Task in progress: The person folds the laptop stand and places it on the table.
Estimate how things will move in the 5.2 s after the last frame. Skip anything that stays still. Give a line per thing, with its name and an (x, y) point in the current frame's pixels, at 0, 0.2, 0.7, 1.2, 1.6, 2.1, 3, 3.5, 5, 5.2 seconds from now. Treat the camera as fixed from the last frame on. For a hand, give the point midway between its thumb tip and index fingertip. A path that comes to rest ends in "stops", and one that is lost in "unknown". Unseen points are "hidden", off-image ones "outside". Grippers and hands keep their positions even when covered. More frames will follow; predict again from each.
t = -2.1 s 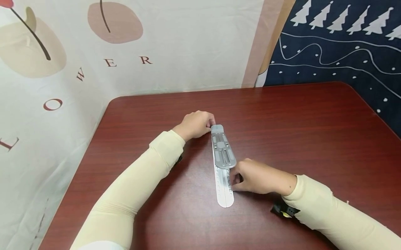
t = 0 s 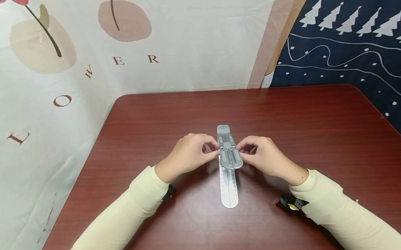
left hand: (213, 153) (213, 153) (214, 156) (214, 155) (215, 151) (216, 146) (215, 144) stops
right hand: (233, 154) (232, 153) (231, 153) (231, 153) (233, 150) (233, 145) (231, 143) (232, 138) (229, 139) (229, 140)

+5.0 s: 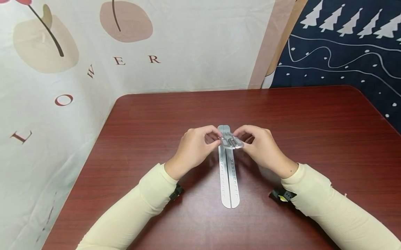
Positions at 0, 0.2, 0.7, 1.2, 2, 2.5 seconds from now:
left hand: (216, 140) (215, 142) (215, 147) (215, 153) (214, 160) (215, 165)
right hand: (230, 140) (229, 141) (230, 146) (230, 153) (229, 161) (231, 164)

